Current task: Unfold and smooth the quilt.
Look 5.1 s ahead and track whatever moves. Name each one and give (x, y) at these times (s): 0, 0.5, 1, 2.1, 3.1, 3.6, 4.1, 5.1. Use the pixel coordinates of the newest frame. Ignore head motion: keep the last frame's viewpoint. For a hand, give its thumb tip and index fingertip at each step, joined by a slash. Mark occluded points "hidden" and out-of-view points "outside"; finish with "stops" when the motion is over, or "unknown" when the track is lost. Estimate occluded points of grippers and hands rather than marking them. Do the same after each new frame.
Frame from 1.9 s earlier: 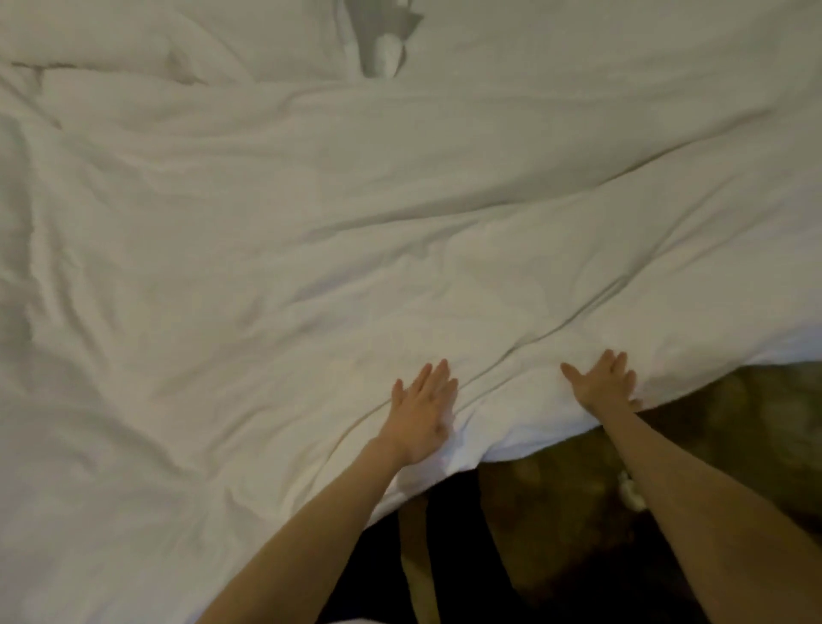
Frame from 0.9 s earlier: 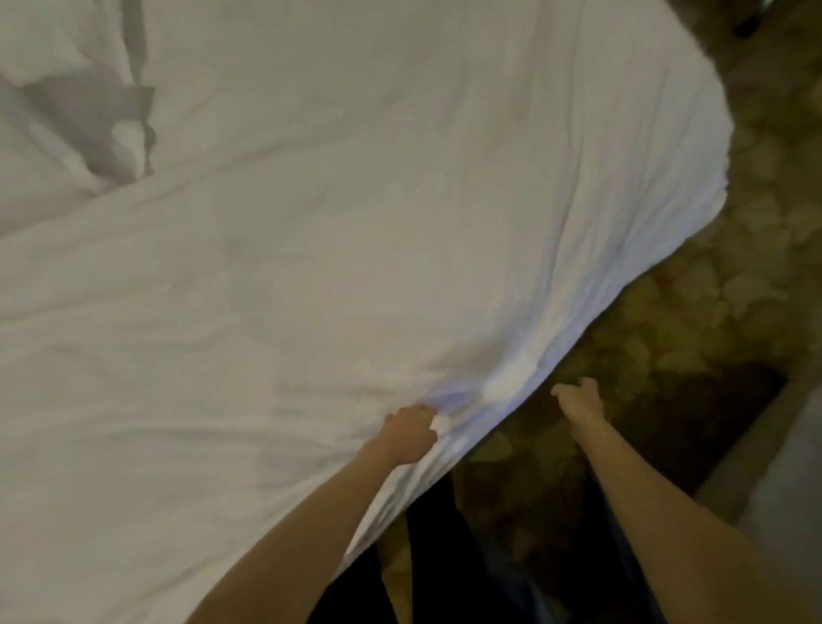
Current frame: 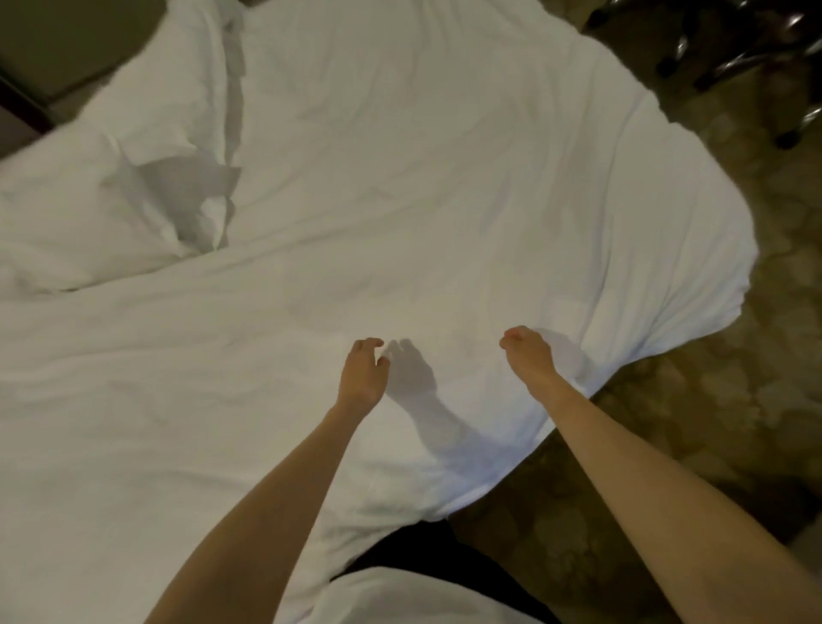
white quilt: (295, 315) (295, 315) (501, 169) (528, 117) (584, 103) (302, 311) stops
left hand: (379, 359)/(380, 344) (415, 309)/(405, 288) (602, 248)/(583, 223) (611, 222)/(605, 192) (648, 148)/(636, 146) (607, 100)/(600, 106) (593, 71)/(592, 70) outside
right hand: (508, 340)/(508, 337) (510, 282)/(510, 261) (700, 231)/(704, 211) (704, 144)/(716, 133) (730, 112)/(711, 124) (648, 28)/(647, 41) (623, 14)/(628, 24) outside

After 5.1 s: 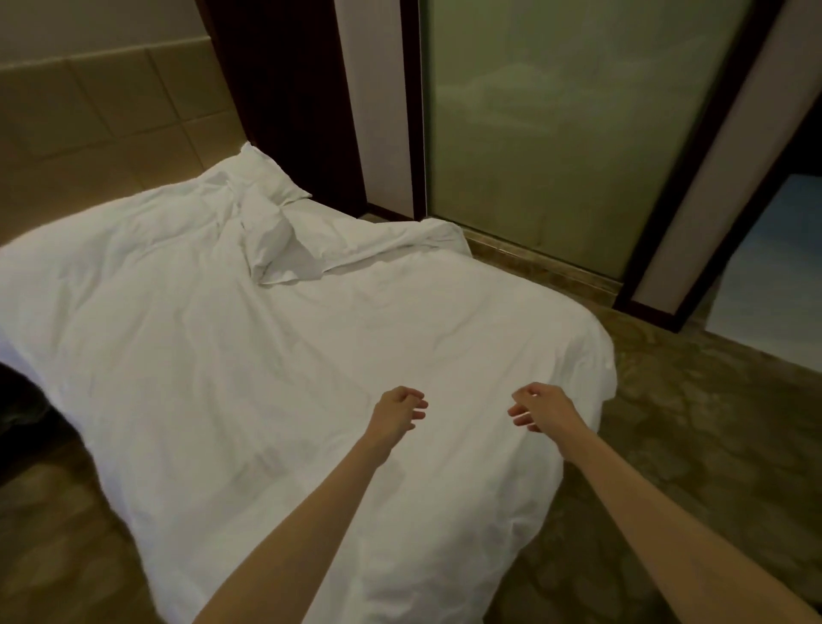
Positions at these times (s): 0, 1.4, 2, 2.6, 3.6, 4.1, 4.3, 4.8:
white quilt: (276, 360) (276, 360) (276, 360) (276, 360) (362, 251) (360, 241) (368, 209) (392, 166)
left hand: (414, 400)/(425, 399) (576, 244)/(580, 248) (547, 215)/(555, 212) (505, 206)/(509, 204) (414, 220)/(411, 237) (394, 215)/(399, 211) (397, 181)/(402, 179) (419, 146)/(420, 150)
right hand: (519, 396)/(512, 401) (634, 236)/(633, 241) (585, 202)/(585, 204) (527, 193)/(530, 189) (454, 207)/(441, 208) (418, 221)/(404, 219) (412, 192)/(414, 200) (435, 172)/(430, 173)

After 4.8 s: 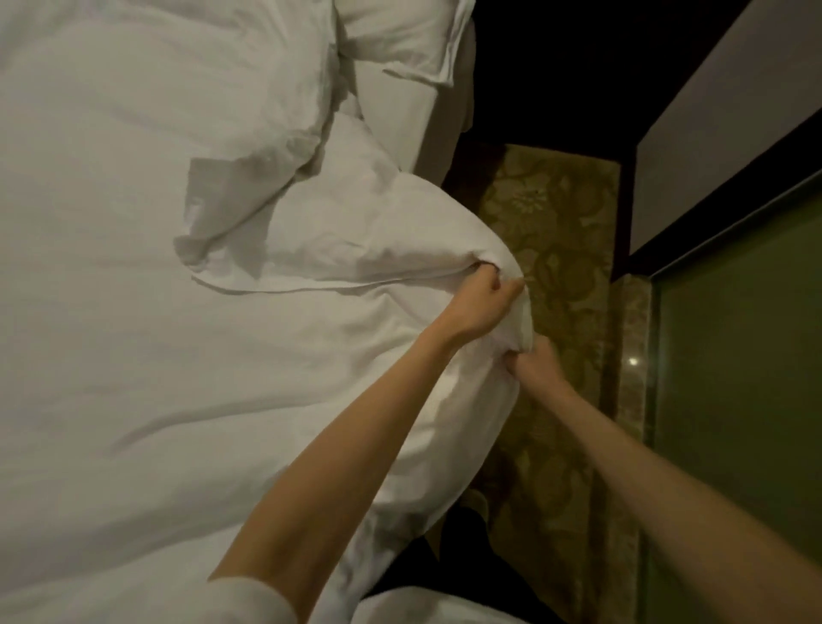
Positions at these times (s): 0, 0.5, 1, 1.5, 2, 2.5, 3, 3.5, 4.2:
white quilt: (205, 315) (143, 314) (143, 314) (83, 181) (113, 150) (204, 62) outside outside (342, 41)
left hand: (519, 278)/(510, 291) (444, 321)/(451, 315) (335, 290)/(309, 272) (271, 233)/(210, 202) (284, 173)/(307, 169) (428, 59)/(426, 75) (466, 17)/outside outside outside
right hand: (504, 357)/(500, 342) (530, 359)/(527, 354) (460, 301)/(456, 295) (358, 193)/(361, 192) (307, 135)/(327, 163) (447, 42)/(444, 30) outside outside outside

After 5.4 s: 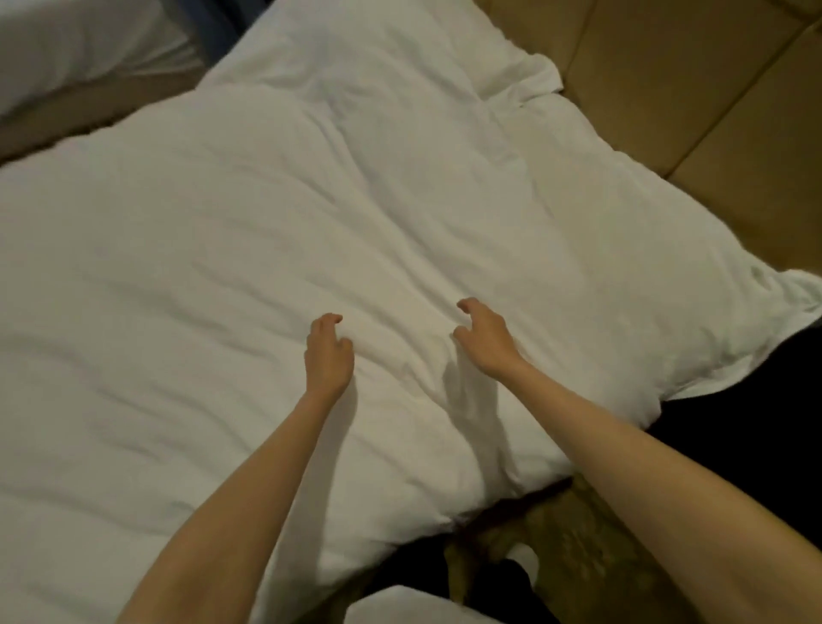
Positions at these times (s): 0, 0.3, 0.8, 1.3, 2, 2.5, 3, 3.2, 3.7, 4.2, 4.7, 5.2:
white quilt: (257, 296) (257, 296) (305, 287) (270, 336) (234, 371) (127, 447) (67, 465) (60, 454) (48, 448) (49, 464) outside outside
left hand: (340, 340)/(337, 319) (297, 271)/(284, 245) (397, 354)/(382, 340) (336, 423)/(323, 404) (212, 463)/(193, 446) outside outside (39, 620)/(20, 604) (117, 622)/(117, 584) outside outside outside
right hand: (460, 326)/(461, 301) (360, 272)/(364, 242) (468, 302)/(467, 288) (444, 393)/(442, 365) (329, 362)/(333, 333) (196, 391)/(199, 362) (98, 602)/(66, 599) (121, 497)/(120, 463) (176, 569)/(159, 554) (153, 582)/(163, 577) (19, 623)/(11, 587) outside

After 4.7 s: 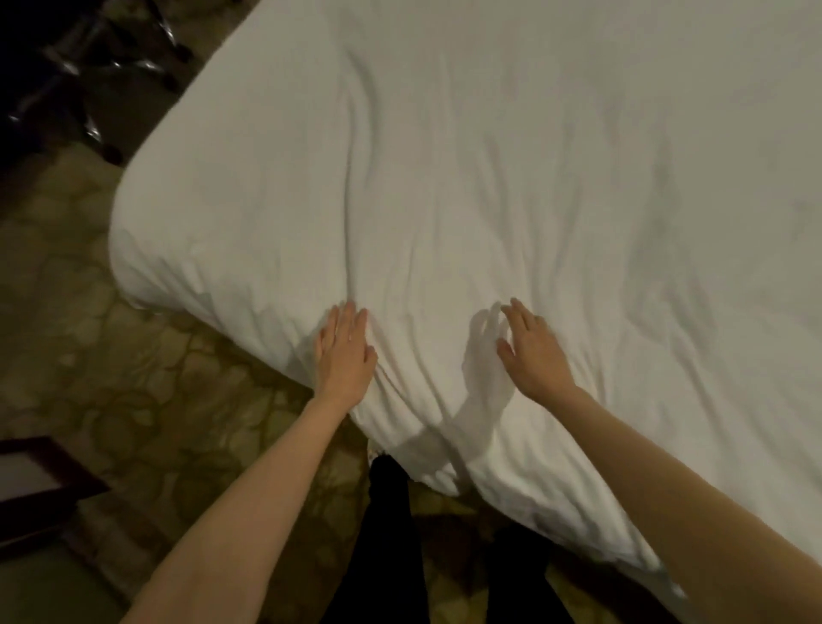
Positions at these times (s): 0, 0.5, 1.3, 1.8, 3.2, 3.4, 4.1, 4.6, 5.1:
white quilt: (527, 232) (435, 225) (376, 203) (394, 182) (419, 114) stops
left hand: (369, 341)/(359, 305) (256, 261)/(199, 284) (177, 277)/(168, 277) (185, 233)/(163, 215) (31, 46)/(54, 60) (63, 11)/(82, 25) outside outside outside
right hand: (500, 338)/(505, 303) (362, 251)/(377, 219) (275, 266)/(266, 239) (305, 170)/(314, 144) (109, 49)/(117, 63) (130, 27)/(139, 40) outside outside outside

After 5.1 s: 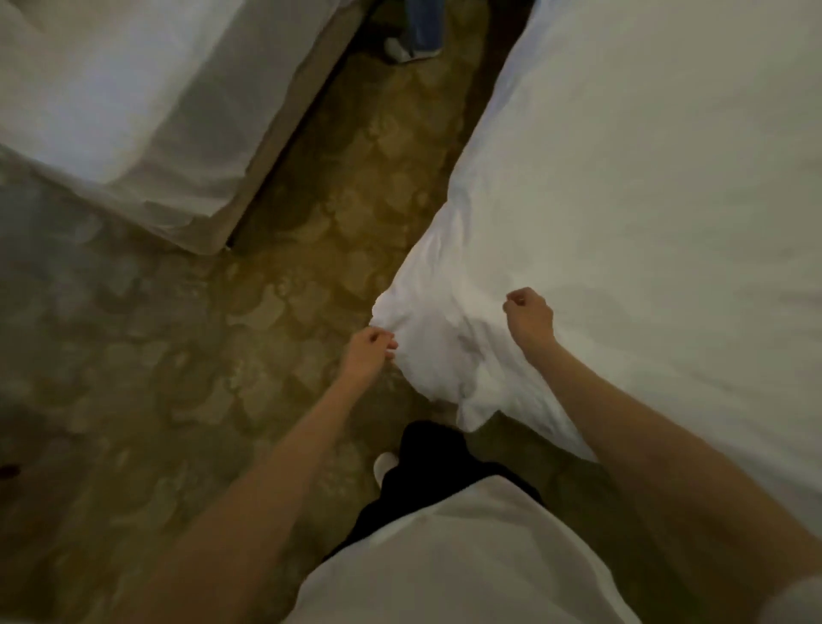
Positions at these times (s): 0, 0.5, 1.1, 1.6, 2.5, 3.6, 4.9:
white quilt: (668, 232) (668, 232) (691, 123) (683, 297) (683, 297) outside outside
left hand: (383, 334)/(391, 339) (415, 192)/(419, 201) (499, 24)/(503, 31) outside outside outside outside
right hand: (511, 304)/(509, 298) (555, 164)/(574, 152) (495, 79)/(497, 77) outside outside outside outside

